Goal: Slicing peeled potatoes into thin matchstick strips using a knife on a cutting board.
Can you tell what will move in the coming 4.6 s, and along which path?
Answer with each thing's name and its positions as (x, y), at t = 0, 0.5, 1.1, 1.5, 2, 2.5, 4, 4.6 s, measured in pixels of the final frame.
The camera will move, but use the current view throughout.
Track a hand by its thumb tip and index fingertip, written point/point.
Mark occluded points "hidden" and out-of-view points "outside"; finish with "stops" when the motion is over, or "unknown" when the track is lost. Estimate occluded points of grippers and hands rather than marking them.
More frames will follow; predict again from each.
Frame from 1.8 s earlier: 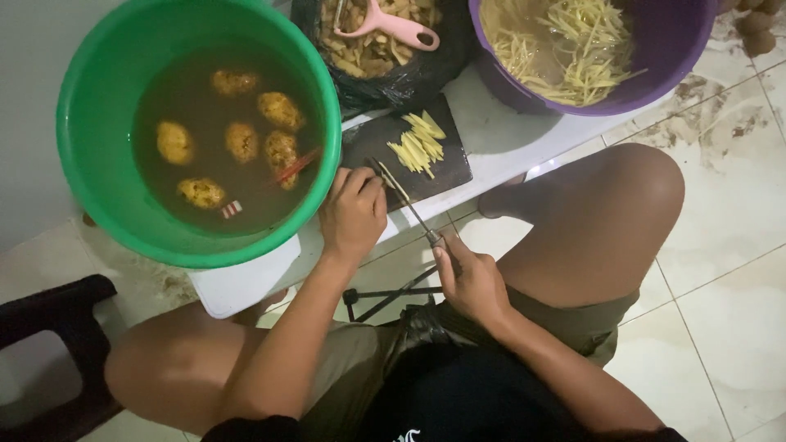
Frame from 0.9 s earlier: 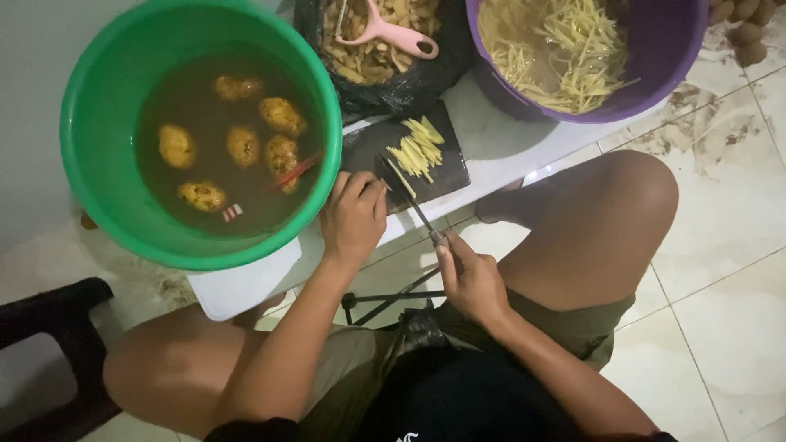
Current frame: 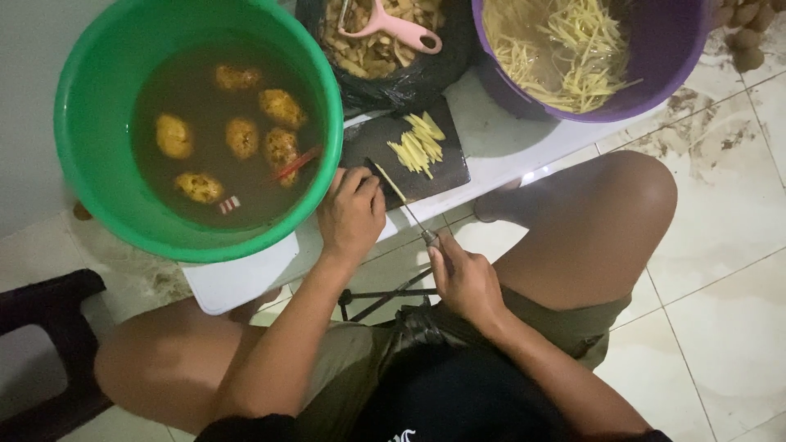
kitchen knife: (414, 216) (424, 209) (426, 203) (426, 202) (422, 210) (431, 199) (447, 191) (441, 195)
left hand: (376, 186)/(375, 182) (372, 188)/(372, 179) (415, 217)/(405, 186) (420, 219)/(407, 185) (428, 206)/(417, 175) (391, 183)/(396, 150) (401, 151)/(392, 143) (398, 144)/(393, 138)
right hand: (433, 251)/(435, 241) (442, 246)/(442, 231) (444, 243)/(449, 221) (445, 241)/(449, 221) (437, 245)/(442, 225) (459, 225)/(441, 241) (469, 231)/(451, 230) (467, 234)/(450, 219)

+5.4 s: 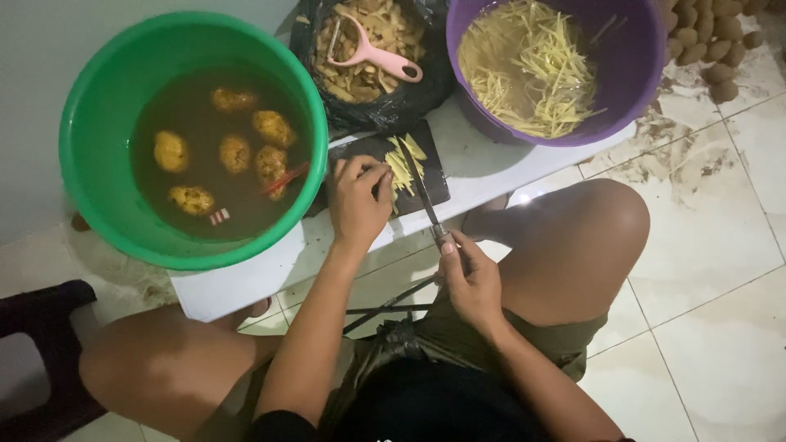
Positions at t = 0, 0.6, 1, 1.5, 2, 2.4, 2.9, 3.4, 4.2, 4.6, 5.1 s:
kitchen knife: (429, 207) (429, 208) (433, 206) (450, 208) (452, 204) stops
pile of potato matchsticks: (403, 166) (403, 166) (403, 163) (416, 164) hidden hidden hidden hidden (419, 179) stops
left hand: (391, 173)/(391, 170) (385, 173)/(391, 167) (383, 172)/(394, 159) (417, 168)/(413, 148) (420, 168)/(418, 140) (421, 156)/(423, 135) (420, 152)/(419, 145) (419, 152)/(416, 146) (412, 148)/(416, 134) (412, 142)/(417, 132) (415, 145)/(421, 130)
right hand: (449, 249)/(443, 232) (449, 248)/(442, 231) (452, 250)/(446, 231) (466, 247)/(457, 229) (470, 245)/(457, 226) (475, 242)/(463, 225) stops

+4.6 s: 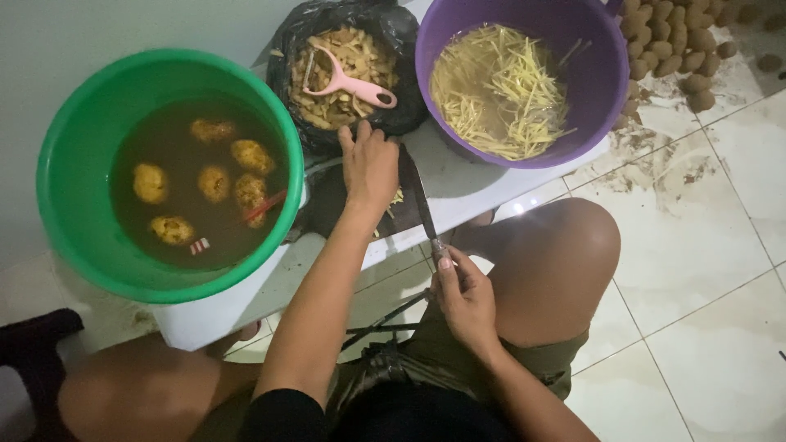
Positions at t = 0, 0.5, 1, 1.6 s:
kitchen knife: (427, 221) (428, 221) (427, 220) (381, 256)
pile of potato matchsticks: (395, 195) (396, 196) (375, 194) (375, 194)
single thick potato strip: hidden hidden (354, 205) (335, 225)
left hand: (384, 160)/(388, 149) (387, 162)/(392, 147) (376, 184)/(376, 176) (335, 245)/(330, 242)
right hand: (443, 263)/(435, 247) (446, 262)/(436, 245) (443, 261)/(434, 245) (407, 296)/(409, 276)

